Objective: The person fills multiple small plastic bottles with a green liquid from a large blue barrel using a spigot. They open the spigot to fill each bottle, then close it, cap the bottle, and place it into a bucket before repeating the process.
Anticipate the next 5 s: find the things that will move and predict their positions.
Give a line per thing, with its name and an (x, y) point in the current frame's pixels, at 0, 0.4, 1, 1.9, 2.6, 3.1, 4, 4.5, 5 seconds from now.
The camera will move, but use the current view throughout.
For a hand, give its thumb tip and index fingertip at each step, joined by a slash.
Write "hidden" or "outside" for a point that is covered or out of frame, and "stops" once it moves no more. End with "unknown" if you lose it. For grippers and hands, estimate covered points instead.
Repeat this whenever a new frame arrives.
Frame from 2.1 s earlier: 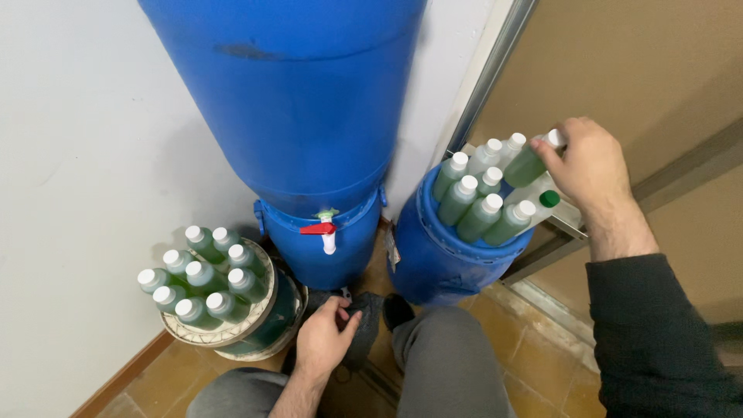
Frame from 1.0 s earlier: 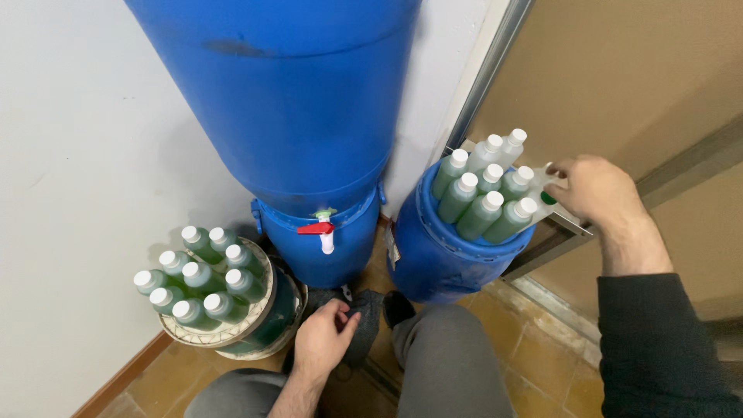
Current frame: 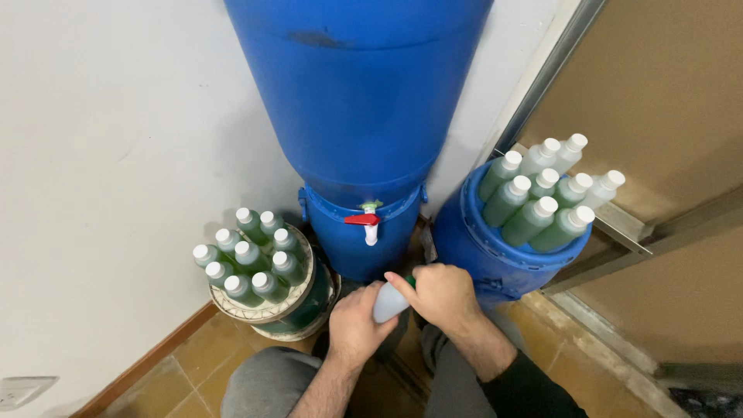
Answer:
plastic bottle with green cap: (390, 301) (382, 306) (379, 300) (376, 295) (374, 264) (373, 256) (368, 260) stops
left hand: (394, 320)/(383, 286) (392, 323)/(383, 285) (390, 318)/(380, 285) (390, 312)/(375, 281) (369, 231)/(356, 211) (367, 230)/(356, 229) (330, 354)/(305, 347) outside/(309, 394) outside/(291, 387)
right hand: (389, 278)/(426, 293) (388, 290)/(415, 292) (388, 297)/(399, 262) (374, 318)/(371, 269) (363, 276)/(374, 252) (362, 269)/(371, 248) (356, 271)/(369, 253) stops

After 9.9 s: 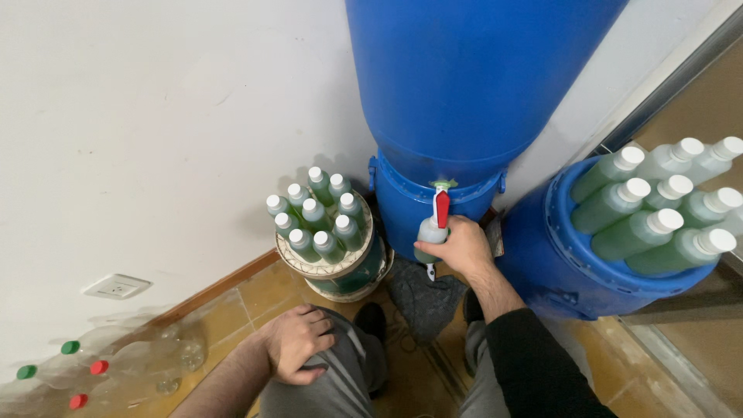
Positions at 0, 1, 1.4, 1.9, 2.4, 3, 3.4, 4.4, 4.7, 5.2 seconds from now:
plastic bottle with green cap: (431, 240) (430, 239) (433, 244) (434, 248) (435, 246) (437, 245) (438, 243) (432, 239) (435, 244) (421, 281)
left hand: (321, 375)/(328, 341) (371, 328)/(364, 311) (456, 216)/(433, 204) (456, 218)/(434, 213) (457, 217)/(435, 210) (446, 214)/(435, 213) (442, 213)/(436, 207) (437, 206)/(438, 205) (437, 213)/(442, 204) (428, 299)/(414, 262)
right hand: (416, 245)/(437, 229) (417, 245)/(439, 233) (423, 245)/(444, 237) (419, 247)/(437, 232) (428, 244)/(442, 230) (430, 242)/(445, 233) (426, 245)/(444, 232) (421, 248)/(439, 230) (420, 253)/(436, 235) (414, 297)/(419, 269)

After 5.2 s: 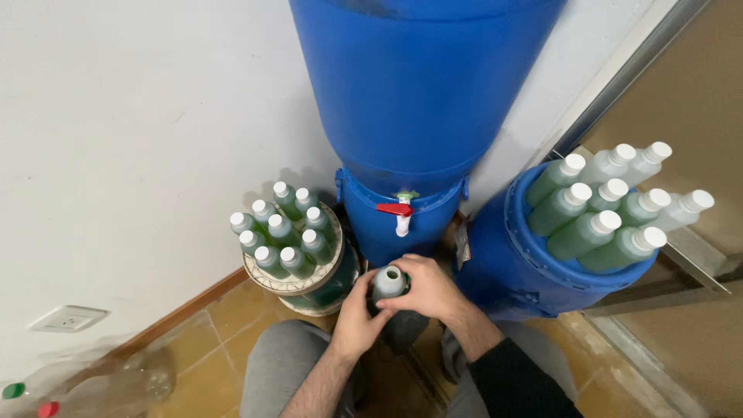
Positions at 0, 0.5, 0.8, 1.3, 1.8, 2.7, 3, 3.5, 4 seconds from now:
plastic bottle with green cap: (387, 289) (394, 296) (390, 299) (388, 300) (385, 292) (382, 307) (382, 310) (389, 301) (482, 312)
green bottle cap: hidden (433, 269) (413, 283) (402, 287) (397, 280) (396, 295) (395, 299) (400, 286) (519, 302)
left hand: (395, 307)/(380, 271) (407, 311)/(392, 279) (405, 314)/(392, 282) (407, 312)/(395, 279) (400, 305)/(386, 275) (396, 325)/(395, 291) (400, 325)/(392, 297) (409, 308)/(390, 285) (452, 339)/(428, 281)
right hand: (380, 306)/(385, 278) (438, 275)/(425, 272) (411, 290)/(400, 272) (404, 298)/(391, 280) (392, 309)/(403, 277) (382, 303)/(407, 291) (382, 300)/(409, 295) (390, 283)/(419, 290) (491, 300)/(502, 291)

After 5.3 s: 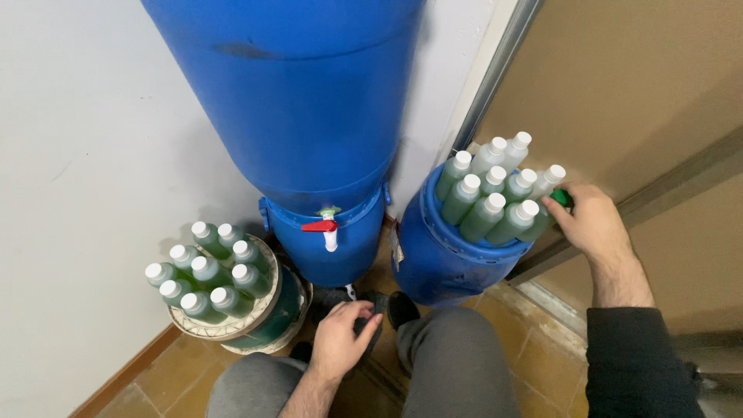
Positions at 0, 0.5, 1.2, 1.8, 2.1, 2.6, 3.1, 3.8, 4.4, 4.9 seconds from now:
translucent plastic bottle with white cap: (544, 185) (544, 185) (575, 170) (391, 298) (346, 303) (344, 303) (345, 303) (341, 299) (342, 285) (331, 261)
white bottle cap: (556, 172) (556, 172) (602, 152) (394, 271) (359, 280) (357, 283) (357, 281) (377, 263) hidden hidden
left hand: (379, 318)/(372, 307) (379, 318)/(372, 309) (378, 318)/(373, 311) (388, 348)/(365, 282) (361, 315)/(338, 283) (357, 315)/(343, 287) (361, 318)/(347, 287) (357, 312)/(338, 283) (307, 316)/(313, 280) (310, 231)/(309, 230)
right hand: (544, 200)/(558, 197) (538, 203)/(555, 191) (586, 153)/(609, 156) (387, 282)/(389, 274) (337, 279)/(376, 284) (346, 286)/(373, 285) (352, 296)/(376, 284) (382, 265)/(376, 268) (334, 302)/(347, 281) (322, 275)/(333, 251)

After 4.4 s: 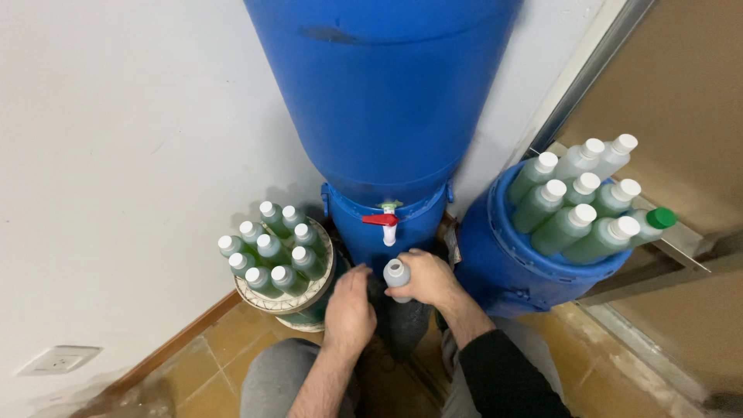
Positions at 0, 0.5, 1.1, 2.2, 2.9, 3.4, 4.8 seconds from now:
translucent plastic bottle with white cap: (398, 281) (388, 255) (392, 267) (383, 260) stops
left hand: (359, 306)/(370, 272) (371, 223)/(371, 221) (396, 226)/(385, 239) outside/(325, 392) outside/(313, 394) outside/(317, 393) outside/(318, 392)
right hand: (388, 297)/(403, 277) (378, 267)/(391, 244) (385, 259)/(396, 250) (370, 267)/(389, 252) stops

